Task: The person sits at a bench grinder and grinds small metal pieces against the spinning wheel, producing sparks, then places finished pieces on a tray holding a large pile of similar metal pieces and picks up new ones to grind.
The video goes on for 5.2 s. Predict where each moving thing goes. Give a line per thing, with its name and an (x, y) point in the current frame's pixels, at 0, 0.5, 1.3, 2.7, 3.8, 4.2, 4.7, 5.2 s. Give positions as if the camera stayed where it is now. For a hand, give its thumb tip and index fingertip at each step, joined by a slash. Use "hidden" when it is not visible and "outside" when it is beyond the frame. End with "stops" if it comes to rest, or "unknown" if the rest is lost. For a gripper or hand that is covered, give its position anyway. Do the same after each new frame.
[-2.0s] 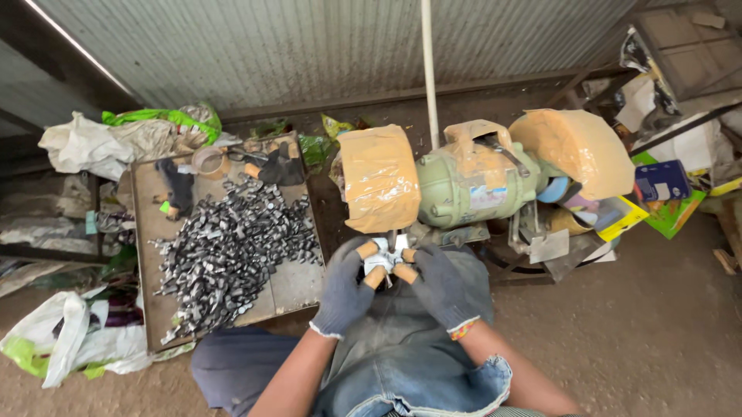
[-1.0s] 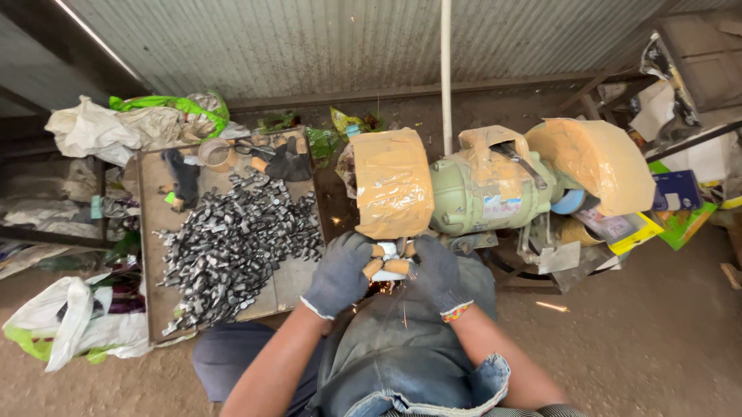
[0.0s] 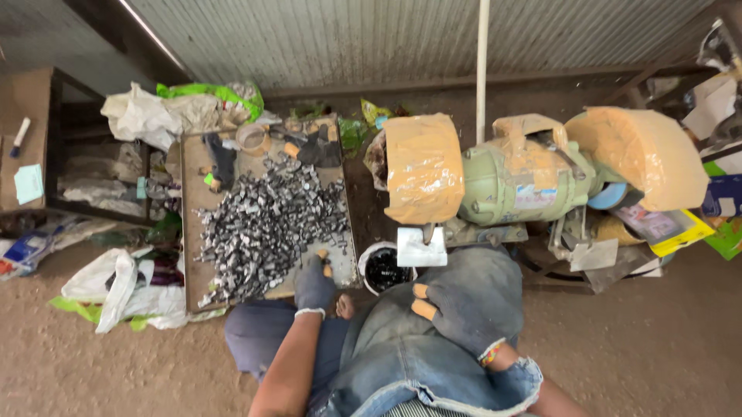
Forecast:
small metal piece: hidden (421, 258) (425, 237) hidden hidden hidden hidden hidden
small metal piece: hidden hidden hidden (397, 293) (424, 239) (423, 255) hidden hidden
left hand: (329, 263)/(325, 246) (405, 262)/(398, 239) (414, 244)/(414, 234) (389, 302)/(383, 273) (412, 246)/(415, 234) (408, 268)/(406, 254) (347, 241)/(354, 220) (375, 276)/(366, 251)
right hand: (414, 306)/(415, 290) (431, 272)/(443, 258) (425, 249)/(429, 235) (413, 308)/(409, 284) (425, 250)/(434, 236) (421, 266)/(437, 252) (417, 308)/(418, 291) (416, 309)/(414, 292)

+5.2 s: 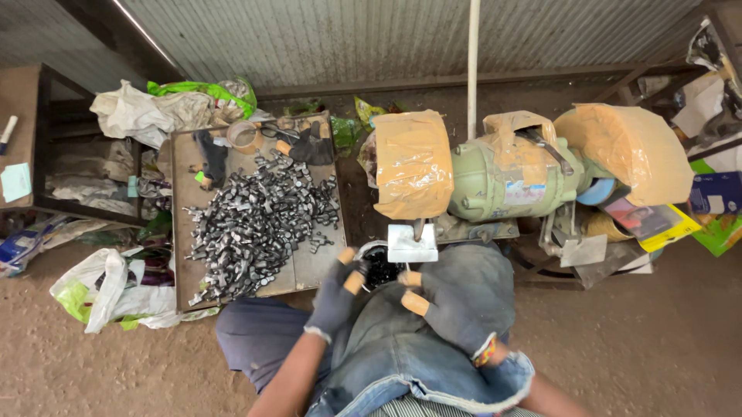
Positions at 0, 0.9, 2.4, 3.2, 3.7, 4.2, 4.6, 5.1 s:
small metal piece: (362, 265) (415, 236) hidden hidden hidden hidden hidden hidden
small metal piece: (325, 241) (325, 241) (361, 273) (419, 234) (414, 233) hidden hidden hidden
small metal piece: (314, 244) (314, 244) (314, 244) (314, 244) (314, 244) (314, 244) (362, 246) (418, 249)
left hand: (365, 269)/(356, 245) (407, 244)/(407, 231) (360, 262)/(358, 249) (409, 244)/(409, 230) (400, 240)/(400, 230) (407, 291)/(405, 276) (313, 271)/(305, 253) (411, 262)/(400, 232)
right hand: (404, 300)/(402, 284) (418, 248)/(423, 234) (401, 301)/(405, 273) (419, 248)/(425, 233) (413, 245)/(420, 231) (415, 293)/(420, 277) (412, 297)/(413, 280) (427, 265)/(433, 249)

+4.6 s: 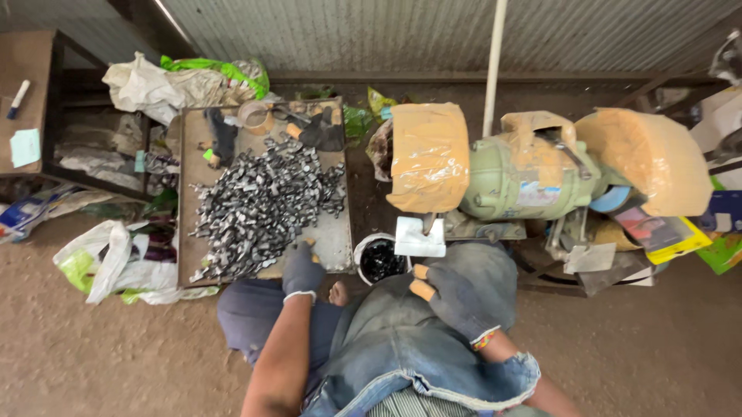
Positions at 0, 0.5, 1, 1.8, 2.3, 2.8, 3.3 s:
small metal piece: (367, 235) (426, 239) (431, 219) hidden hidden hidden hidden
left hand: (315, 256)/(309, 237) (416, 253)/(407, 221) (417, 237)/(416, 223) (404, 260)/(402, 248) (338, 206)/(345, 190) (396, 306)/(412, 282) (420, 236)/(419, 220)
right hand: (414, 288)/(416, 272) (432, 257)/(439, 242) (427, 241)/(431, 225) (418, 257)/(433, 243) (412, 285)/(416, 270) (404, 313)/(399, 299) (423, 247)/(427, 233)

